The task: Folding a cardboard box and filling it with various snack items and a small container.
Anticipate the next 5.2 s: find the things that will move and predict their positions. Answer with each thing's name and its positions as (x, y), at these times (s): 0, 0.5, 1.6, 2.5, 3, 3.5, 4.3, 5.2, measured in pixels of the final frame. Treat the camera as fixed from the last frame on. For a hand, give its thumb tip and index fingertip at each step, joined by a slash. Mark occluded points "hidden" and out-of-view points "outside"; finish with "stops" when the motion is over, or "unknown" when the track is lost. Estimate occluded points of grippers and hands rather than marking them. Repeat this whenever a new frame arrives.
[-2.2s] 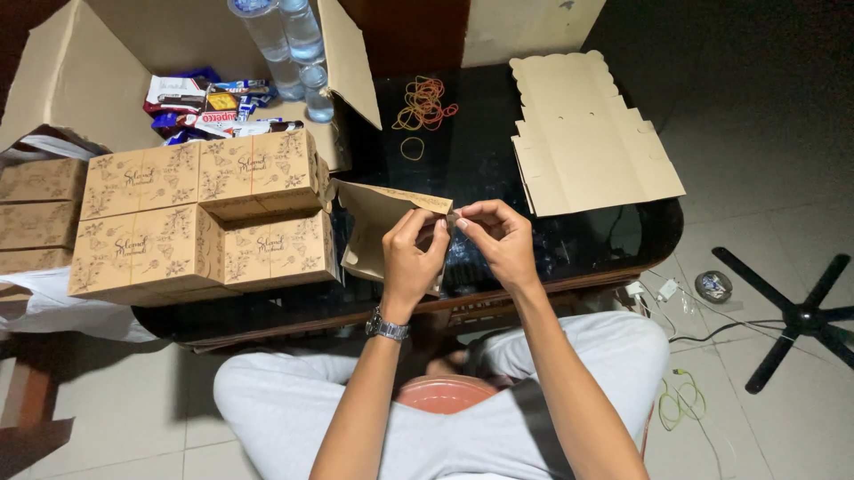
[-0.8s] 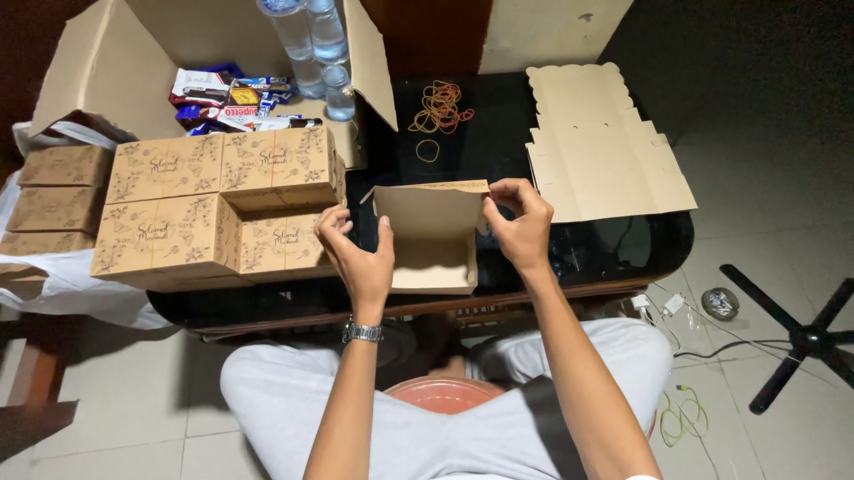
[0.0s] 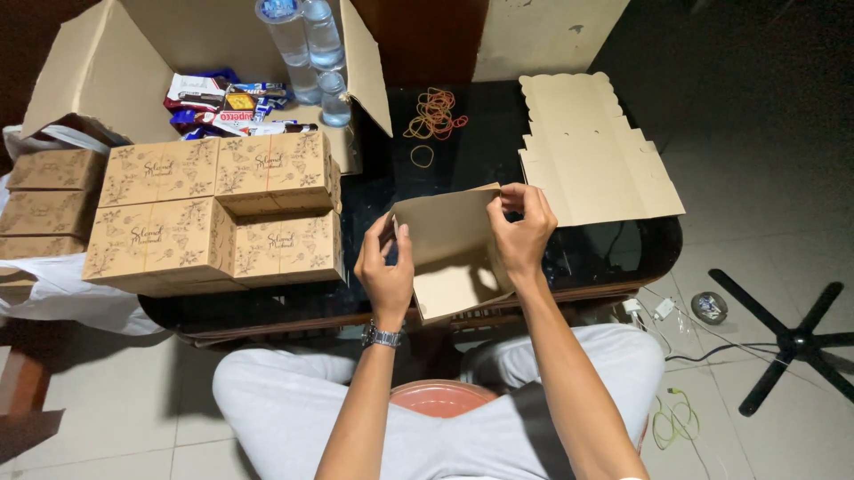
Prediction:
small kraft cardboard snack box: (451, 253) (473, 265) (481, 263) (481, 264) (483, 263) (482, 263) (488, 260) (487, 259)
left hand: (401, 229)/(391, 215) (413, 240)/(413, 234) (426, 237)/(425, 230) (431, 239)/(428, 234) (429, 241)/(430, 237) (429, 244)/(429, 241) (430, 244)/(429, 242) (434, 243)/(436, 237)
right hand: (501, 199)/(505, 190) (401, 235)/(415, 231) (439, 237)/(437, 232) (436, 242)/(434, 238) (435, 249)/(436, 239) (436, 252)/(436, 239) (445, 252)/(447, 237) (441, 247)/(441, 239)

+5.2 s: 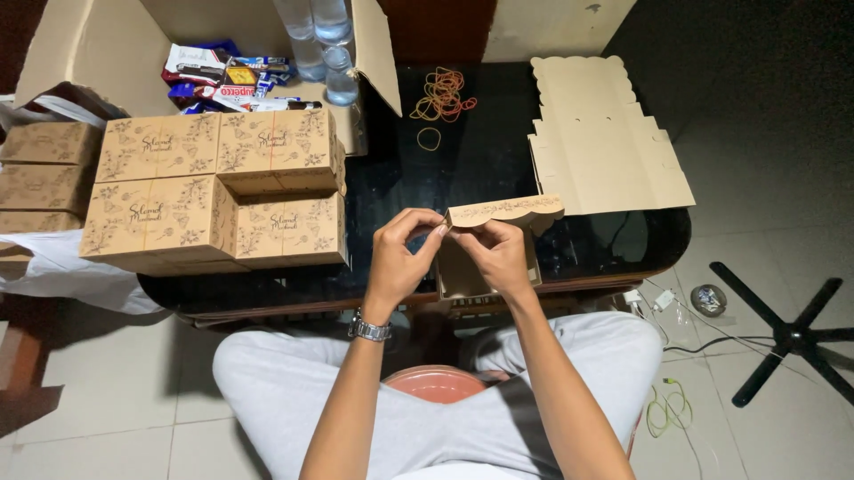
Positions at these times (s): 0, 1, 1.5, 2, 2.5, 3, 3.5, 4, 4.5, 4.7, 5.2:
small kraft cardboard snack box: (496, 245) (501, 241) (487, 250) (465, 230) (460, 247) (460, 259) (464, 265) (455, 229) (448, 210) (449, 209) (446, 215)
left hand: (443, 228)/(444, 222) (453, 226)/(445, 200) (439, 222)/(446, 206) (428, 213)/(413, 183) (462, 237)/(469, 237) (447, 246)/(449, 252) (421, 249)/(420, 253) (407, 208)/(408, 208) (402, 196)/(405, 192) (408, 192)/(406, 188) (440, 194)/(434, 199)
right hand: (448, 232)/(449, 223) (454, 223)/(450, 220) (510, 261)/(506, 252) (486, 243)/(480, 223) (483, 242)/(476, 232) (493, 261)/(481, 247) (509, 250)/(507, 254) (503, 211)/(501, 212) (495, 193)/(488, 188) (491, 191)/(487, 186) (456, 203)/(455, 199)

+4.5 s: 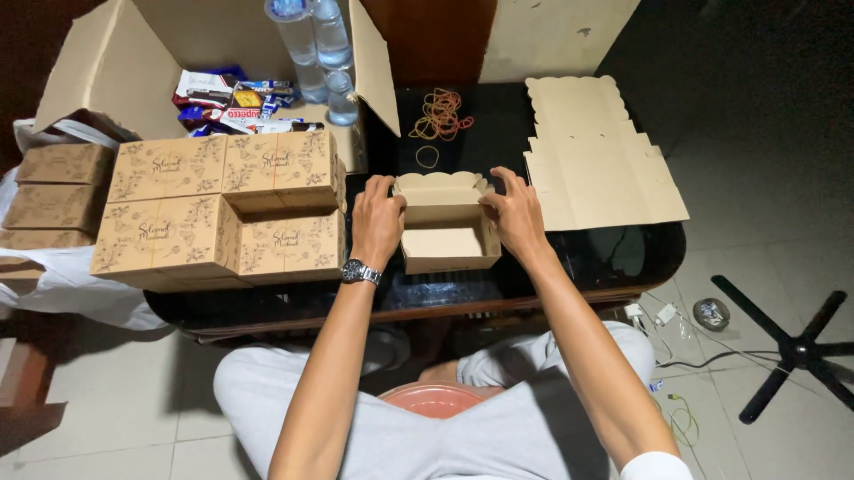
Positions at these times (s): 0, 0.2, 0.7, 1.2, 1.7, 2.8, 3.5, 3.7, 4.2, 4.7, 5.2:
clear sealed water cup: (343, 99) (343, 99) (343, 99) (343, 99) (343, 99) (310, 67) (467, 225) (462, 235) (467, 243) stops
left hand: (400, 212)/(402, 208) (406, 208)/(404, 204) (436, 210)/(431, 215) (408, 210)/(408, 212) (405, 269)/(370, 222) (415, 273)/(393, 233) (417, 267)/(394, 222) (416, 266)/(391, 222) (419, 266)/(397, 220) (323, 101)/(321, 108) (331, 150)/(321, 150)
right hand: (490, 209)/(484, 204) (486, 207)/(482, 202) (452, 218)/(451, 214) (470, 218)/(467, 216) (368, 124)/(367, 105) (331, 95)/(339, 68) (455, 242)/(473, 197) (448, 247)/(470, 207) (451, 246)/(482, 201) (456, 241)/(504, 192) (459, 238)/(497, 202)

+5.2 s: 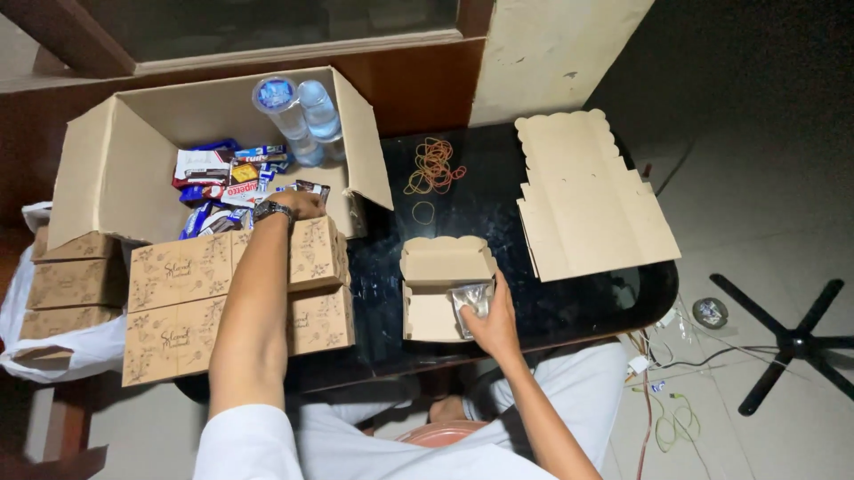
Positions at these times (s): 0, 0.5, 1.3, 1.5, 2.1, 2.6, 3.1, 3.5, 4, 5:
brown and white Superco biscuit packet: (306, 195) (281, 195) (434, 307) (429, 313) (446, 312) (424, 314) stops
left hand: (332, 213)/(322, 210) (314, 223)/(310, 207) (442, 323)/(427, 310) (428, 321)/(431, 318) (417, 334)/(406, 328) (424, 346)/(410, 329) (428, 346)/(414, 330) (413, 342)/(400, 322) (242, 166)/(251, 163) (179, 99)/(159, 67)
right hand: (463, 309)/(497, 267) (466, 310)/(498, 271) (467, 309)/(494, 275) (486, 304)/(498, 283) (448, 313)/(457, 295) (429, 319)/(424, 306) (426, 325)/(421, 305) (423, 317)/(417, 305) (503, 269)/(498, 265) (502, 270)/(496, 263)

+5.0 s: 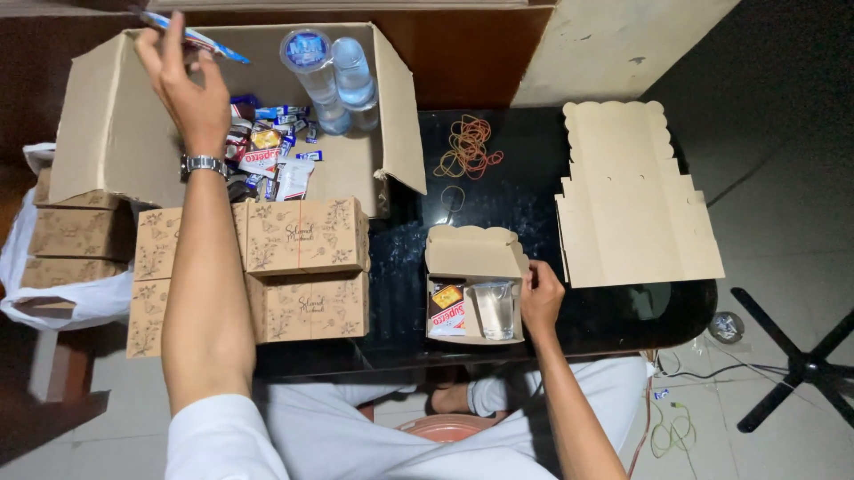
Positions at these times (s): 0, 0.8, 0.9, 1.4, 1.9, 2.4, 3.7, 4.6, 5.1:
small kraft cardboard snack box: (475, 285) (481, 307) (481, 307) (480, 293) (481, 284) stops
slim light blue wafer bar: (194, 37) (452, 341) (464, 352) (481, 312) (453, 301) (453, 301) (449, 306) (444, 298) (443, 300)
dark blue snack packet: (217, 190) (217, 190) (217, 190) (217, 190) (217, 190) (221, 182) (497, 320) (473, 307) (472, 297)
left hand: (199, 53)/(178, 13) (452, 348)/(449, 332) (462, 354)/(459, 336) (461, 358)/(455, 338) (423, 348)/(423, 330) (213, 155)/(214, 154) (474, 342)/(482, 334) (475, 343)/(471, 326) (475, 346)/(469, 320)
right hand: (532, 276)/(526, 267) (478, 364)/(482, 346) (462, 371)/(464, 352) (493, 344)/(496, 335) (468, 322)/(469, 311) (460, 323)/(466, 311) (500, 316)/(504, 311) (486, 316)/(481, 287) (484, 311)/(480, 305)

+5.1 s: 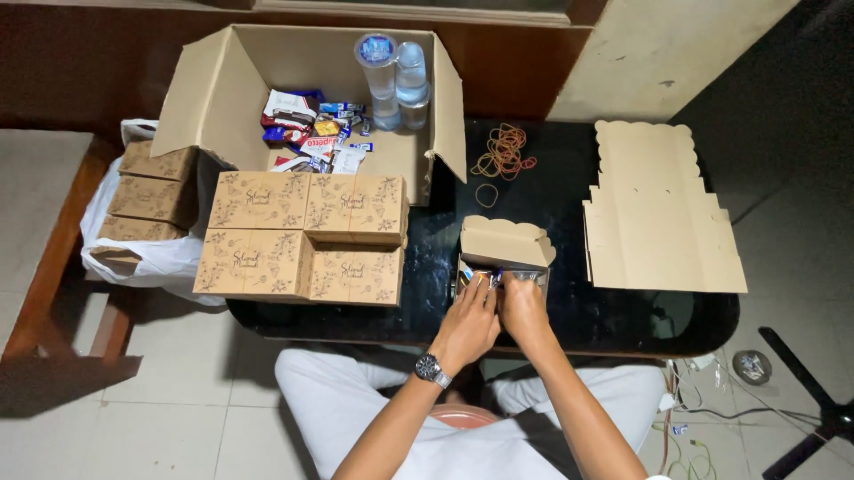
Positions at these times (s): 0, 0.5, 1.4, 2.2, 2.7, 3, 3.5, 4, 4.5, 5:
red and clear snack packet: hidden hidden hidden hidden (270, 94) (451, 209) (492, 290) (477, 295) (472, 294) (473, 289)
left hand: (496, 316)/(492, 293) (500, 320)/(489, 296) (299, 169)/(290, 165) (308, 171)/(296, 169) (255, 83)/(258, 81) (438, 238)/(450, 233) (464, 308)/(458, 292) (462, 323)/(453, 307) (445, 307)/(442, 300) (462, 289)/(454, 273)
right hand: (505, 292)/(502, 288) (498, 307)/(499, 301) (509, 306)/(512, 296) (504, 305)/(509, 295) (503, 292)/(507, 285) (532, 271)/(506, 265) (493, 289)/(498, 271) (481, 295)/(487, 286) (525, 279)/(524, 270) (477, 301)/(478, 282)

